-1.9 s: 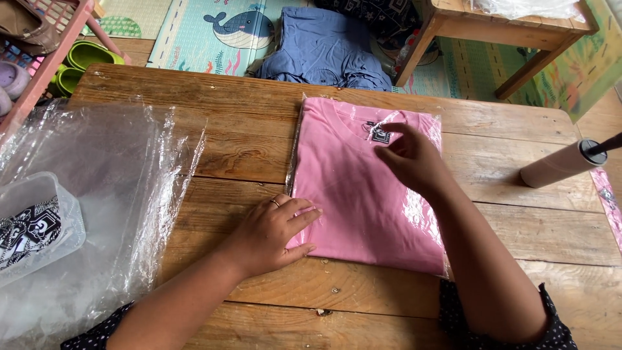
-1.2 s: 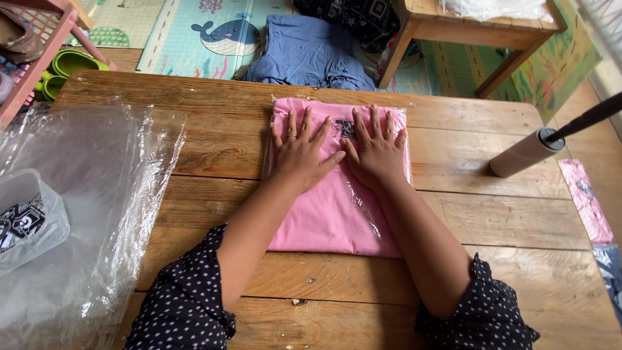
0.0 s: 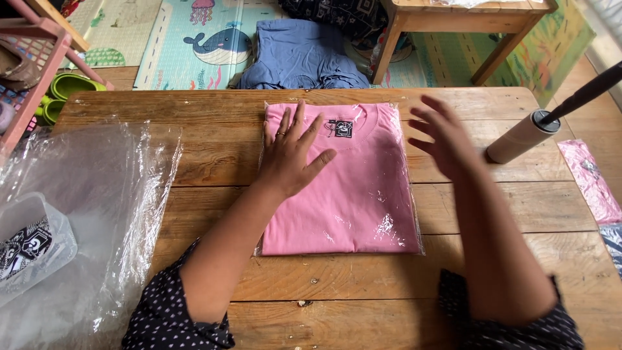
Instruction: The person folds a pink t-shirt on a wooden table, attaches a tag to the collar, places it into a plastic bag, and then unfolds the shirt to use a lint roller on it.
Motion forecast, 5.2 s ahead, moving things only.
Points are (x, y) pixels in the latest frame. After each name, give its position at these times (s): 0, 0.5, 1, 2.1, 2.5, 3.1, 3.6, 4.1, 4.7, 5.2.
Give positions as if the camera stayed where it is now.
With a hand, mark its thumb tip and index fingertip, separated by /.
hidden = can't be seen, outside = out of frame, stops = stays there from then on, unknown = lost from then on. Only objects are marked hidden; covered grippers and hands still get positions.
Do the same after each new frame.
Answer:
folded pink t-shirt in clear plastic bag: (338, 180) (338, 180) (342, 177) outside (589, 191) stops
pink t-shirt with chest pocket: hidden outside outside outside outside outside outside outside outside (392, 340)
left hand: (338, 154)/(325, 115) (371, 240)/(373, 189) (368, 239)/(377, 190) (540, 349)/(578, 307) (534, 325)/(557, 309) outside/(572, 314) outside/(556, 322) outside outside (183, 305)/(191, 275)
right hand: (419, 109)/(422, 96) (449, 182)/(418, 182) (402, 222)/(396, 191) outside (566, 220)/(596, 216) outside outside outside outside outside

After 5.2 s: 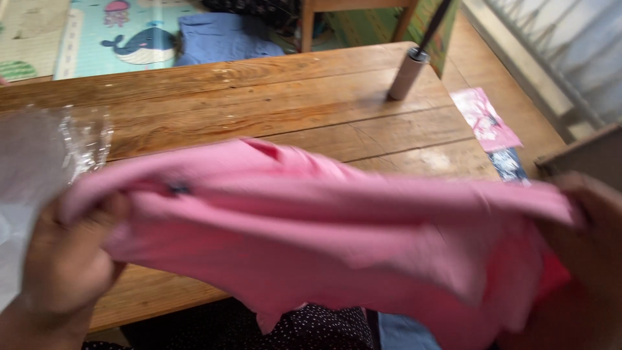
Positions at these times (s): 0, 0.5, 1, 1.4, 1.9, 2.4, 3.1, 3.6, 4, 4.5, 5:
pink t-shirt with chest pocket: (321, 228) (202, 168) (228, 139) (249, 152) (252, 164) (245, 157) (261, 181) (264, 172) (267, 165) (279, 171) (292, 184)
lint roller with dark handle: (417, 58) (417, 58) (417, 58) (417, 58) (437, 50) (432, 56) stops
left hand: (120, 206)/(125, 184) (135, 227)/(73, 189) (176, 211)/(155, 169) (126, 206)/(106, 190) (151, 260)/(121, 247) (123, 245)/(120, 233) outside unknown
right hand: (523, 209)/(532, 201) (300, 178)/(290, 136) (313, 152)/(317, 111) (449, 23)/(481, 39) (438, 42)/(443, 36) (416, 70)/(433, 51) (511, 91)/(505, 82) unknown

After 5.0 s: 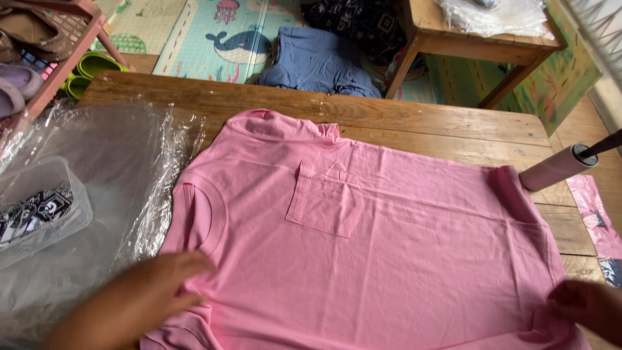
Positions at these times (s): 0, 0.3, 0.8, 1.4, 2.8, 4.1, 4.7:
pink t-shirt with chest pocket: (360, 243) (347, 244) (354, 225) (361, 229) stops
lint roller with dark handle: (578, 157) (578, 157) (578, 157) (578, 157) (522, 52) (341, 146) (333, 117)
left hand: (199, 303)/(212, 289) (259, 122)/(251, 103) (275, 130)/(276, 118) (280, 114)/(286, 110) (300, 166)/(295, 138) (284, 165)/(258, 130) (284, 163)/(258, 129)
right hand: (546, 306)/(545, 303) (418, 173)/(410, 159) (369, 177)/(372, 174) (353, 143)/(354, 138) (525, 82)/(525, 81) (371, 149)/(367, 148) (361, 133)/(358, 128)

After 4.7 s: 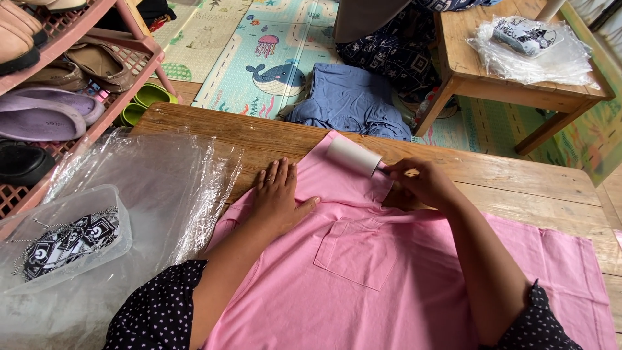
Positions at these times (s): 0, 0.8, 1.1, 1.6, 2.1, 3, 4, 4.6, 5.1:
pink t-shirt with chest pocket: (389, 277) (389, 277) (389, 277) (388, 282) (388, 282) (354, 233) (359, 203) stops
lint roller with dark handle: (369, 162) (571, 164) outside outside outside outside outside outside (541, 177)
left hand: (315, 202)/(292, 166) (320, 201)/(293, 165) (313, 200)/(293, 165) (279, 174)/(279, 171) (290, 182)/(291, 168) (308, 201)/(309, 165) (312, 258)/(305, 212) (310, 252)/(306, 209) (302, 238)/(305, 209)
right hand: (395, 177)/(391, 171) outside outside outside outside (405, 215)/(395, 166) (400, 300)/(370, 228) unknown

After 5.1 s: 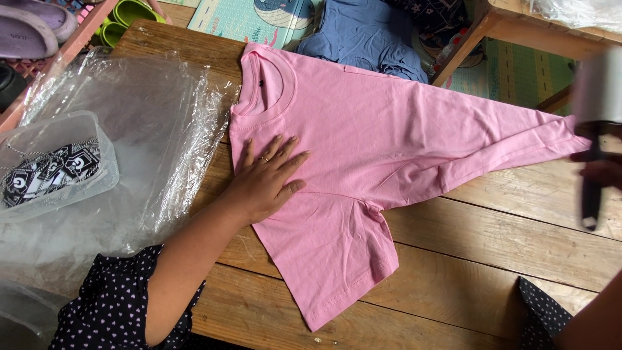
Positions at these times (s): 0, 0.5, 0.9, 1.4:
lint roller with dark handle: (598, 122) (350, 223) (347, 239) (351, 234)
right hand: (574, 178)/(590, 146) (388, 239)/(384, 227) (397, 249)/(399, 243) (390, 241)/(385, 235)

